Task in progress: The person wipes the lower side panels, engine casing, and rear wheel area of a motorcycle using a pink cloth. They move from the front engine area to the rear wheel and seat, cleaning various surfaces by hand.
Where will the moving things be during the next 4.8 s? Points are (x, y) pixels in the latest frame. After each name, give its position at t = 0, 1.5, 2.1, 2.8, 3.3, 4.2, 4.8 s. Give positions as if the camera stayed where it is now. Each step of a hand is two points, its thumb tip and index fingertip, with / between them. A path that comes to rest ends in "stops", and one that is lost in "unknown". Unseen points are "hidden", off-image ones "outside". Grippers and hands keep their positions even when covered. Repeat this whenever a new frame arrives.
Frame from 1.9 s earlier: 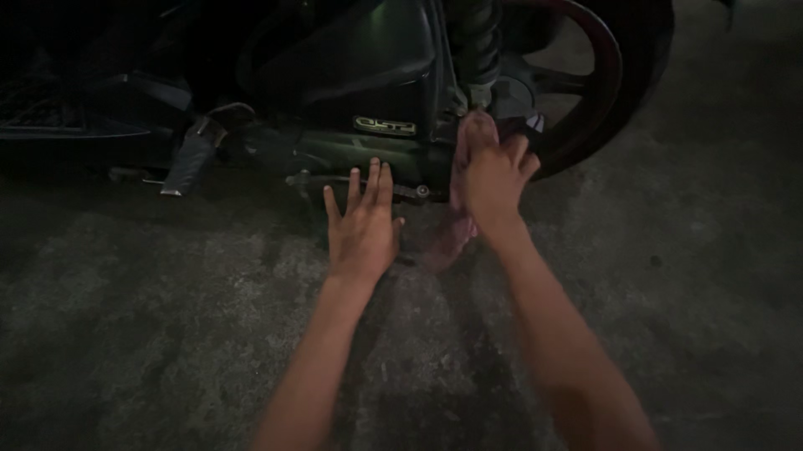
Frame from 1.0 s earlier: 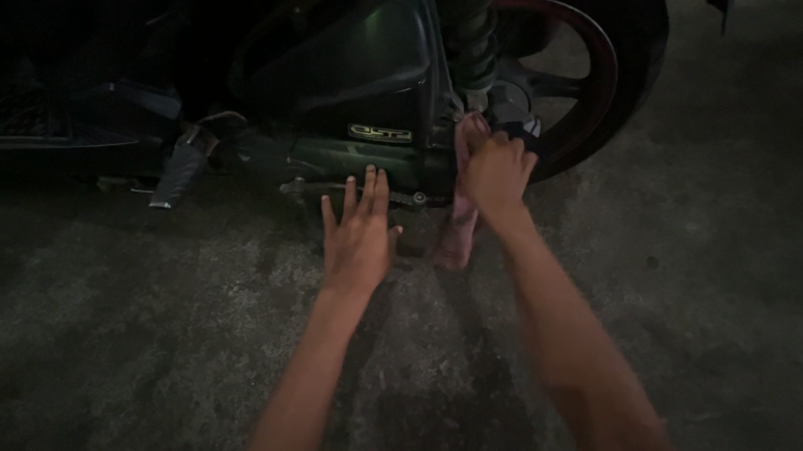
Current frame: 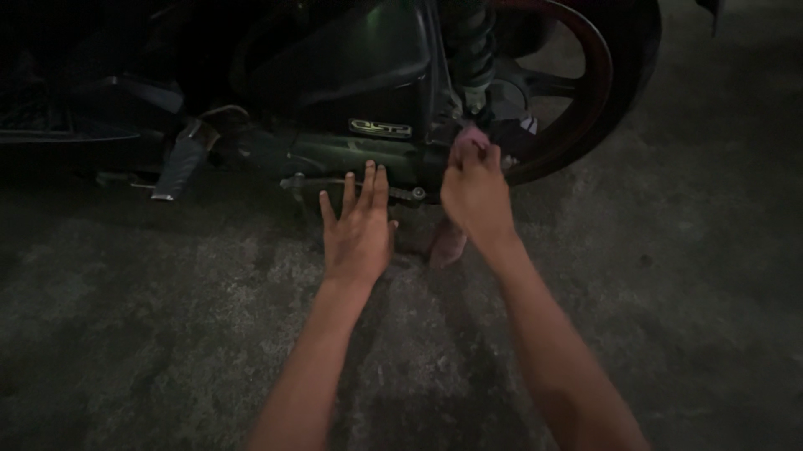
pink cloth: (452, 225) (500, 196) (494, 169) (493, 162) (469, 215) (456, 229) (473, 230)
right hand: (457, 165)/(460, 142) (492, 106)/(491, 105) (497, 122)/(494, 108) (518, 116)/(519, 95) (495, 167)/(497, 153) (486, 163)/(482, 145) (486, 164)/(476, 143)

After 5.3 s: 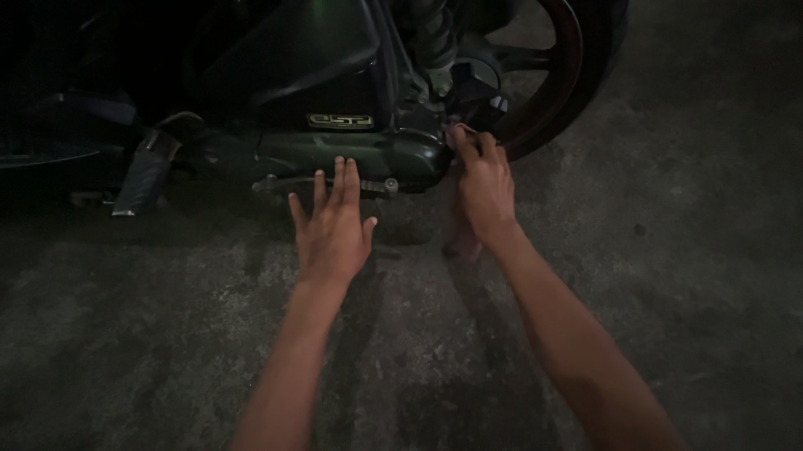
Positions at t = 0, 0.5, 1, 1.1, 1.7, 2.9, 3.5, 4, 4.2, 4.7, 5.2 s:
pink cloth: (460, 219) (429, 220) (434, 139) (437, 201) (443, 235) (374, 247) (370, 251) (386, 249) (377, 248) (370, 242) (358, 252)
left hand: (371, 220)/(347, 162) (369, 220)/(345, 161) (368, 222)/(346, 162) (367, 220)/(346, 162) (366, 223)/(345, 163) (355, 230)/(342, 164) (326, 230)/(303, 170) (325, 233)/(301, 171) (321, 234)/(302, 172) (317, 233)/(303, 171) (315, 237)/(303, 172)
right hand: (476, 165)/(459, 128) (456, 166)/(446, 136) (449, 164)/(433, 125) (455, 149)/(437, 123) (440, 154)/(418, 121) (378, 169)/(377, 158) (356, 158)/(331, 127) (342, 164)/(321, 136) (336, 152)/(313, 127) (327, 156)/(302, 129) (329, 169)/(302, 141)

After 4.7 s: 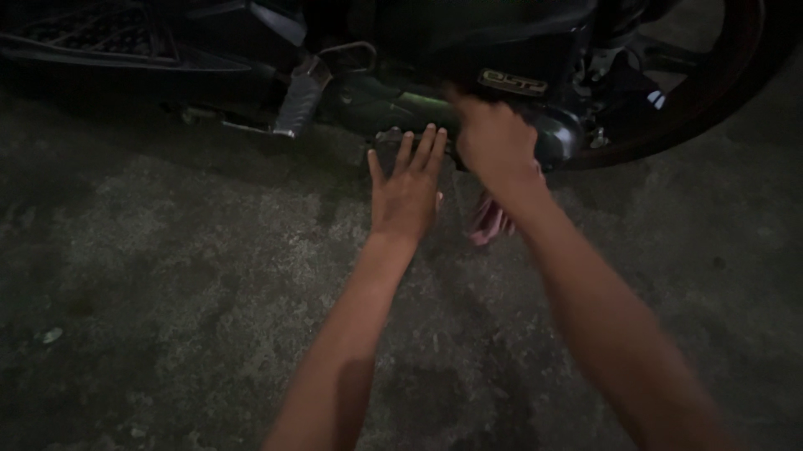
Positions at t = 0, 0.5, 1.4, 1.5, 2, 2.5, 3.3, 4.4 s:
pink cloth: (489, 215) (478, 222) (496, 184) (480, 193) (474, 195) (484, 178) (467, 178) (449, 172)
left hand: (433, 196)/(440, 131) (431, 200)/(441, 132) (419, 187)/(400, 128) (405, 190)/(385, 129) (341, 135)/(314, 77) (312, 142)/(291, 100) (291, 163)/(288, 99) (298, 162)/(294, 103)
right hand: (469, 120)/(450, 87) (470, 133)/(450, 100) (436, 106)/(416, 72) (429, 113)/(414, 79) (417, 116)/(411, 70) (413, 116)/(392, 69) (399, 124)/(371, 74) (359, 132)/(339, 113)

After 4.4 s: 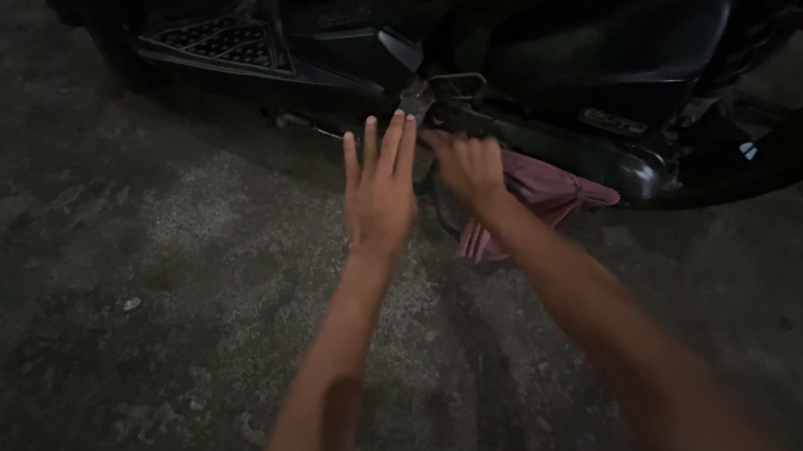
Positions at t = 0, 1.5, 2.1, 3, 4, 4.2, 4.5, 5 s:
pink cloth: (527, 194) (510, 249) (561, 284) (536, 277) (578, 213) (554, 209) (563, 212) (519, 194)
left hand: (395, 170)/(406, 116) (399, 178)/(401, 114) (558, 294)/(540, 252) (537, 227)/(526, 222) (466, 197)/(497, 153) (463, 197)/(501, 154) (461, 201)/(498, 154) (481, 204)/(499, 154)
right hand: (444, 148)/(427, 128) (529, 253)/(535, 253) (569, 287)/(568, 237) (569, 287)/(564, 274) (555, 231)/(553, 212) (521, 239)/(520, 203) (536, 225)/(532, 199) (497, 227)/(500, 196)

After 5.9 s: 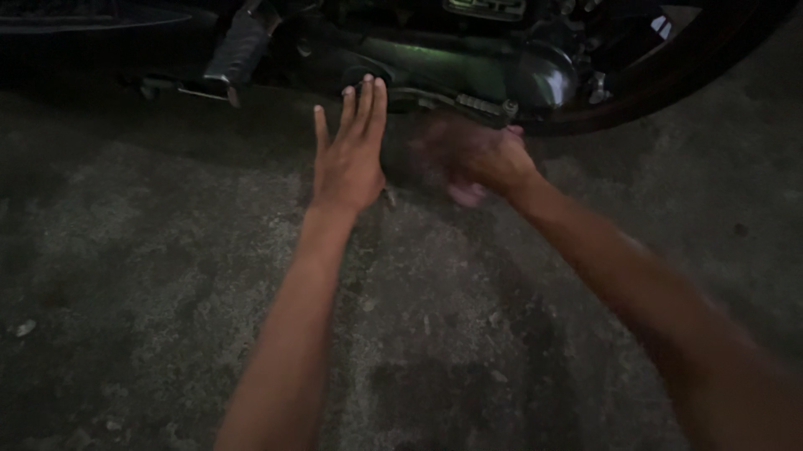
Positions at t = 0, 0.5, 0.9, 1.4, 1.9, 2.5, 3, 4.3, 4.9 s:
pink cloth: (454, 150) (552, 130) (487, 147) (412, 136) (373, 125) (332, 107) (374, 129) (508, 161) (516, 127)
left hand: (362, 151)/(378, 81) (350, 145)/(362, 84) (341, 165)/(331, 120) (317, 189)/(304, 145) (307, 194)/(291, 153) (299, 200)/(286, 152) (285, 205)/(267, 156) (263, 127)/(320, 102) (267, 114)/(326, 86)
right hand: (467, 164)/(459, 140) (539, 143)/(540, 134) (507, 176)/(491, 150) (435, 173)/(419, 142) (371, 154)/(371, 142) (356, 148)/(358, 142) (379, 156)/(382, 139) (518, 172)/(505, 130) (506, 162)/(511, 143)

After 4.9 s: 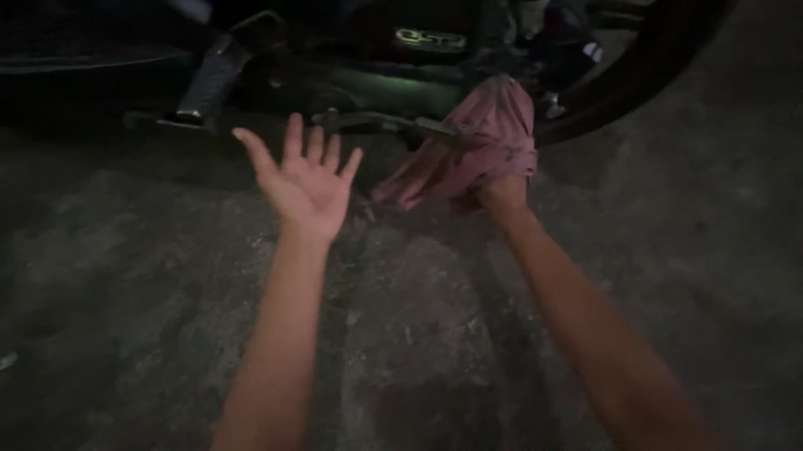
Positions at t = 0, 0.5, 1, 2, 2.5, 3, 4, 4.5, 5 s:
pink cloth: (479, 145) (517, 180) (545, 193) (524, 160) (530, 148) (548, 137) (530, 150) (554, 165) (529, 143)
left hand: (235, 145)/(294, 116) (307, 126)/(308, 111) (316, 113)/(355, 109) (364, 132)/(362, 128) (388, 120)/(379, 120) (521, 133)/(543, 71) (497, 133)/(524, 86) (507, 140)/(525, 84) (499, 132)/(523, 86)
right hand: (473, 178)/(475, 160) (508, 155)/(510, 156) (543, 208)/(554, 188) (515, 175)/(520, 161) (509, 159)/(511, 142) (522, 122)/(524, 101) (511, 139)/(510, 119) (546, 157)/(540, 161) (519, 140)/(518, 114)

